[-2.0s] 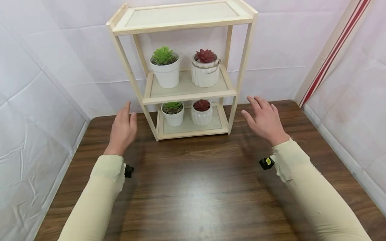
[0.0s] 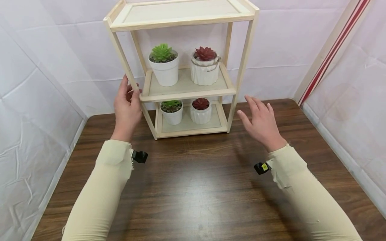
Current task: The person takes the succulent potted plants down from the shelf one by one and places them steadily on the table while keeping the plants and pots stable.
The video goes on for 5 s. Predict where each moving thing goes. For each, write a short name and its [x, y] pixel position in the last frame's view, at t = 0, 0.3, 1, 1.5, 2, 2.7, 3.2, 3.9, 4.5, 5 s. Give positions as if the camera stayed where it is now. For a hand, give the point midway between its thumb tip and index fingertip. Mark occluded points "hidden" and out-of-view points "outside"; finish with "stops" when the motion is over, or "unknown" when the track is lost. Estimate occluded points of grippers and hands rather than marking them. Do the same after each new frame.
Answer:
left hand: [137, 82] [136, 82] [137, 82] [138, 83] [138, 83] [138, 83] [138, 83] [138, 81] [133, 74] [134, 74]
right hand: [242, 104] [240, 105] [235, 106] [231, 106] [226, 102] [219, 90] [218, 85] [215, 78] [213, 75] unknown

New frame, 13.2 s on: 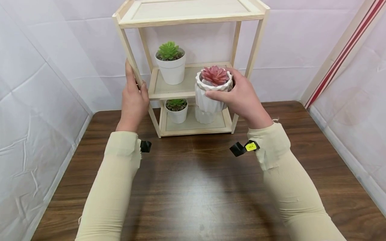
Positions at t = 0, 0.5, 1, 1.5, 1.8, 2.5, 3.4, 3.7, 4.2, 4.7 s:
red succulent in white ribbed pot with twine: [213, 90] [213, 94] [215, 98] [220, 100] [223, 101] [227, 103] [237, 104] [240, 104] [245, 104] [250, 106]
right hand: [214, 83] [214, 88] [215, 92] [219, 94] [222, 94] [228, 96] [238, 97] [240, 97] [245, 98] [251, 99]

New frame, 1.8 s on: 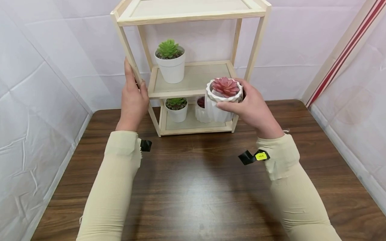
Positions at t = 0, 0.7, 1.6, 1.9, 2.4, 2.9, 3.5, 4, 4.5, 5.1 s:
red succulent in white ribbed pot with twine: [223, 100] [228, 102] [237, 103] [241, 103] [246, 103] [251, 105] [253, 106] [255, 107] [257, 106] [258, 107]
right hand: [222, 93] [228, 95] [238, 96] [241, 96] [245, 97] [251, 98] [253, 100] [255, 101] [257, 101] [258, 102]

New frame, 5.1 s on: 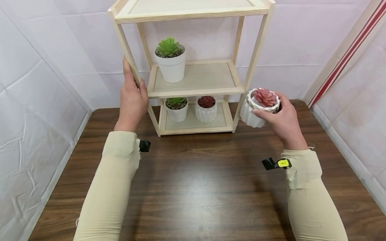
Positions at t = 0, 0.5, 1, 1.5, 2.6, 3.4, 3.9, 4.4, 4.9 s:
red succulent in white ribbed pot with twine: [260, 108] [261, 109] [261, 110] [260, 111] [260, 110] [258, 112] [255, 114] [253, 116] [253, 119]

